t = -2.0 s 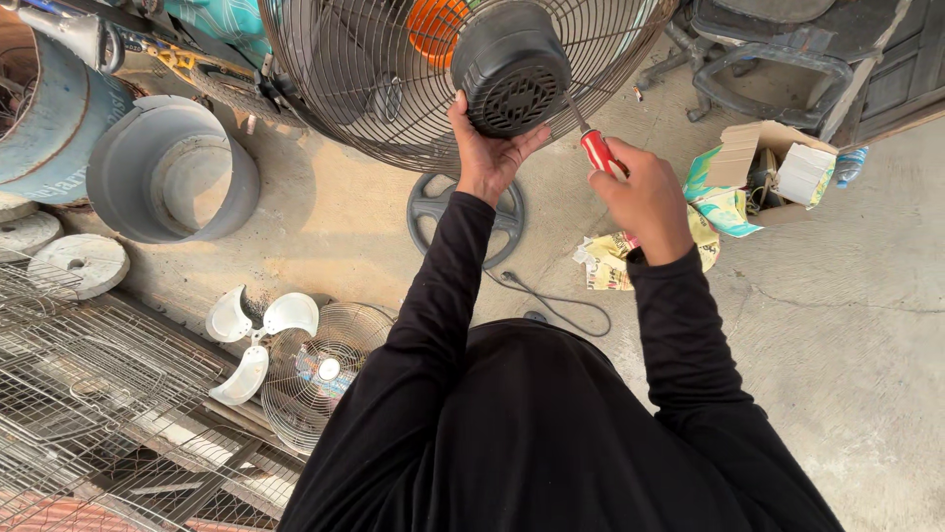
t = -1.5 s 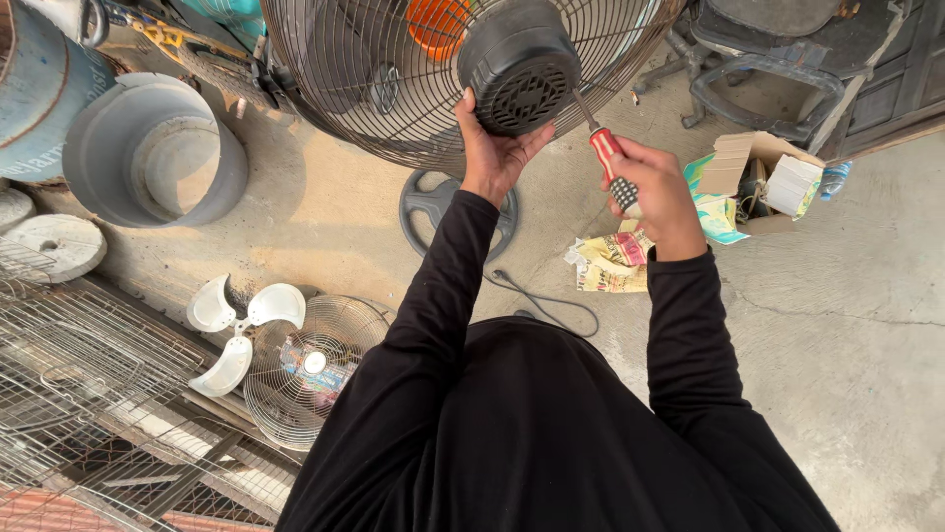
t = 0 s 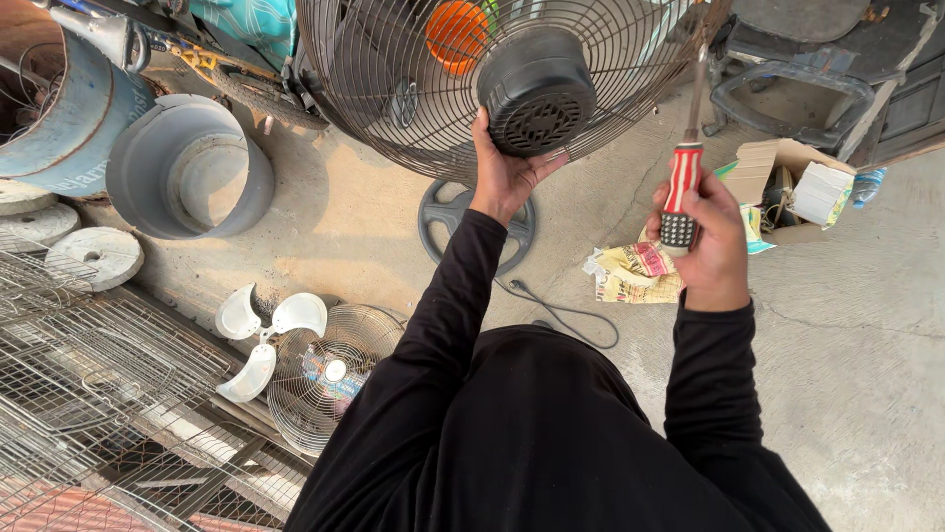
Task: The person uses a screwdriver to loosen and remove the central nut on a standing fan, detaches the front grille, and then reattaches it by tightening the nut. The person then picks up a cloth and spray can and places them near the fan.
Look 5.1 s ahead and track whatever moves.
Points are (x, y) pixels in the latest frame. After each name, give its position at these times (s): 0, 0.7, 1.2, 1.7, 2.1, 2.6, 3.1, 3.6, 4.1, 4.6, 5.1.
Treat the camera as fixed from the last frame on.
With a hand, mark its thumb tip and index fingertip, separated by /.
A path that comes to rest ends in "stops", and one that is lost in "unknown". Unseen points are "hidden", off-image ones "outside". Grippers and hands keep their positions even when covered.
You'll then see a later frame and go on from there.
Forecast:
red and white handled screwdriver: (685, 166) hidden hidden (660, 235) (626, 237) (657, 156) (541, 77) (515, 60) (514, 57) (504, 60) (500, 63)
standing fan with wire grille and motor: (532, 77) (534, 83) (519, 99) (517, 95) (515, 89) (514, 93) (517, 90) (518, 95) (521, 90) stops
left hand: (477, 113)/(536, 113) (479, 157)/(521, 147) (458, 152)/(510, 137) (469, 140)/(499, 134) (474, 143)/(494, 135) (479, 151)/(490, 138) (481, 148)/(493, 137) (480, 148)/(491, 138) (481, 148)/(492, 141) (485, 147)/(494, 141) (488, 148)/(496, 141)
right hand: (689, 191)/(675, 167) (671, 5)/outside unknown

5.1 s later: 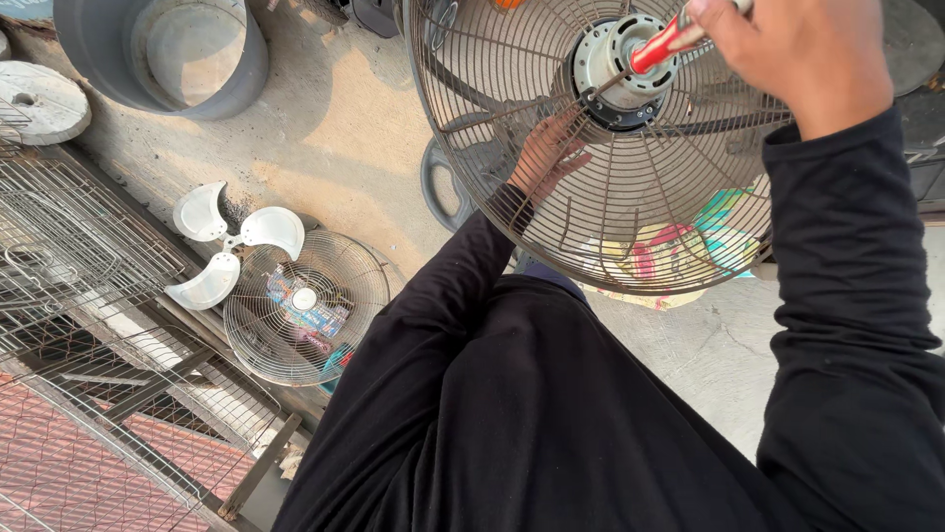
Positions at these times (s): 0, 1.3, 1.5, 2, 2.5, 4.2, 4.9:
red and white handled screwdriver: (656, 49) (650, 34) (662, 42) (664, 22) (671, 38) (654, 39) (663, 31)
left hand: (563, 125)/(569, 118) (634, 25)/(634, 15) (659, 47)/(660, 28) (671, 64)/(682, 10) (667, 69)/outside (660, 72)/(676, 22) (666, 75)/(687, 25)

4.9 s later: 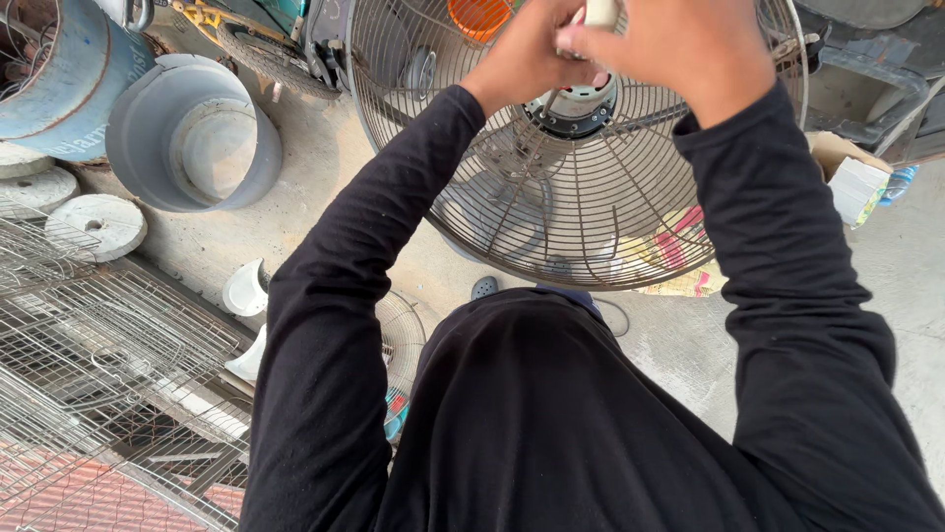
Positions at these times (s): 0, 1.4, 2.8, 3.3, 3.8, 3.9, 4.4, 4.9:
left hand: (595, 78)/(601, 30) (597, 56)/(592, 17) (592, 65)/(607, 19) (603, 70)/(593, 31) (599, 58)/(584, 21) (592, 59)/(585, 24) (603, 63)/(594, 10) (595, 54)/(600, 21)

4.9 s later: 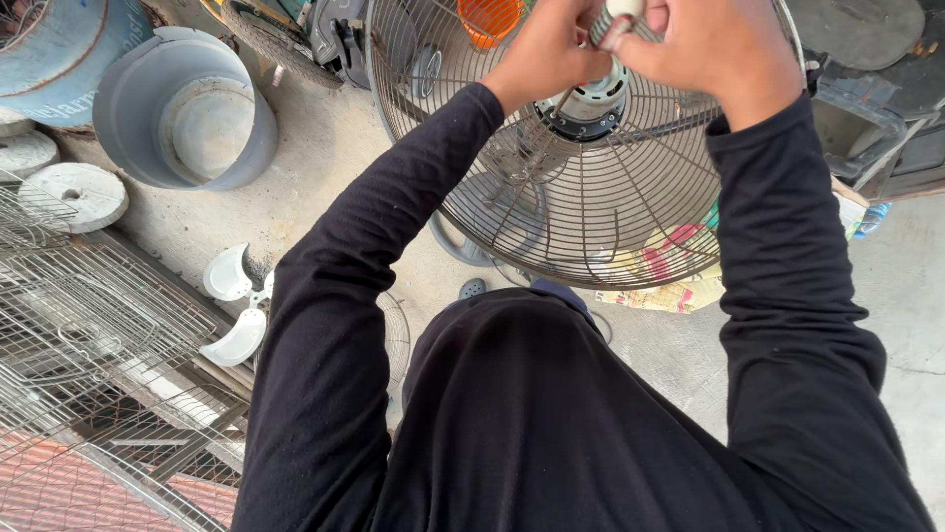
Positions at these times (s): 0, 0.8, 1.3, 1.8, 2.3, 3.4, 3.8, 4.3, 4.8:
red and white handled screwdriver: (604, 33) (610, 45) (609, 42) (611, 48) (622, 68) (720, 86) (643, 68) stops
standing fan with wire grille and motor: (583, 95) (583, 95) (583, 95) (583, 95) (583, 95) (597, 89) (601, 88) (610, 85) (610, 85)
left hand: (613, 60)/(620, 28) (617, 72)/(612, 11) (612, 59)/(614, 9) (617, 70)/(610, 11) (591, 90)/(602, 31) (538, 103)/(531, 70) stops
right hand: (619, 42)/(662, 23) (625, 36)/(663, 18) (633, 45)/(655, 29) (619, 41)/(654, 12) (633, 51)/(661, 30) (739, 47)/(743, 46) (658, 48)/(673, 30) (654, 45)/(666, 33) (658, 36)/(669, 24)

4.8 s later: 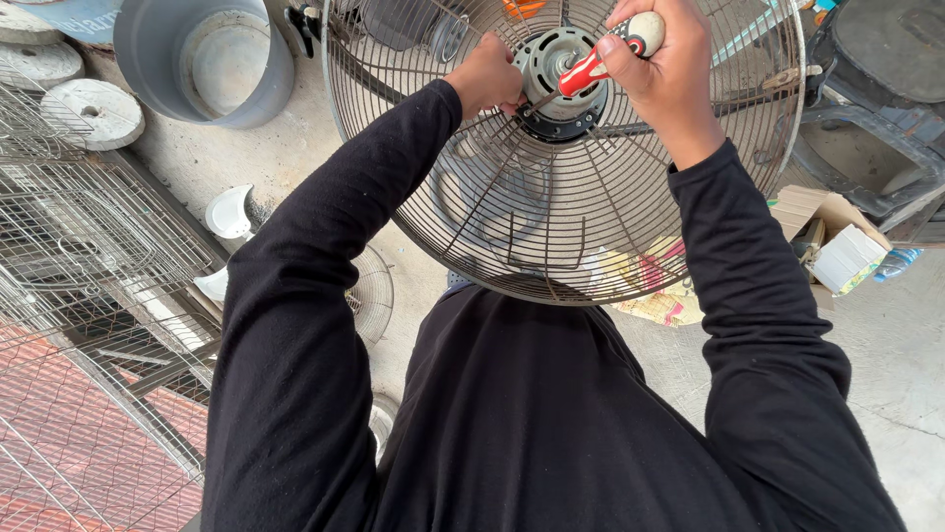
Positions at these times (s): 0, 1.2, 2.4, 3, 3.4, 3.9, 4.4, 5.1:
red and white handled screwdriver: (589, 71) (560, 72) (564, 75) (565, 61) (562, 66) (561, 66) (569, 68) (552, 68)
right hand: (603, 40)/(621, 28) (578, 62)/(556, 17) (558, 66)/(612, 14) (562, 65)/(604, 16) (561, 68)/(596, 27) (584, 59)/(590, 6) (574, 61)/(627, 23) (568, 59)/(591, 18)

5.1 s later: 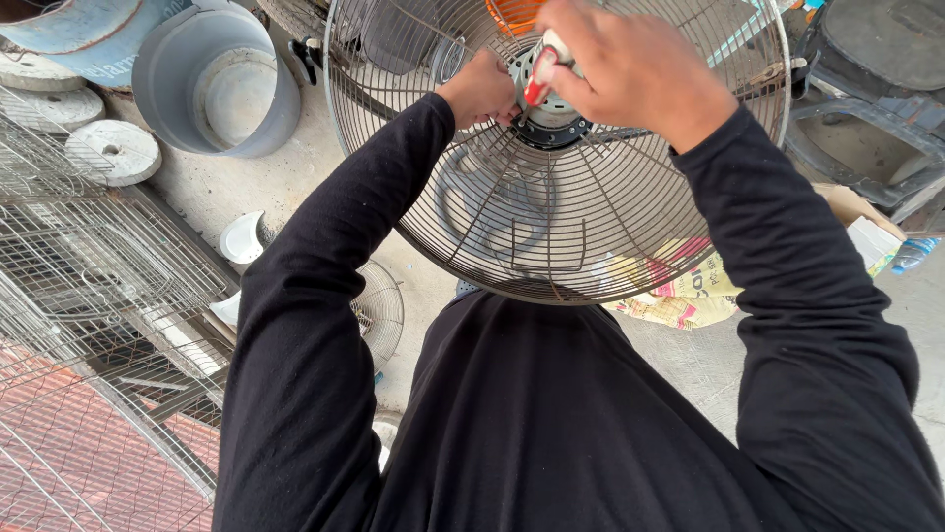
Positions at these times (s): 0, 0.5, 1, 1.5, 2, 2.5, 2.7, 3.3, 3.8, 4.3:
left hand: (507, 91)/(504, 80) (528, 119)/(525, 99) (544, 112)/(543, 111) stops
right hand: (555, 69)/(574, 31) (575, 32)/(602, 22) (561, 48)/(562, 15) (550, 68)/(588, 26) (557, 46)/(590, 22) (558, 64)/(573, 20) (553, 63)/(599, 24) (562, 53)/(600, 22) (559, 53)/(595, 25) (560, 64)/(581, 7)

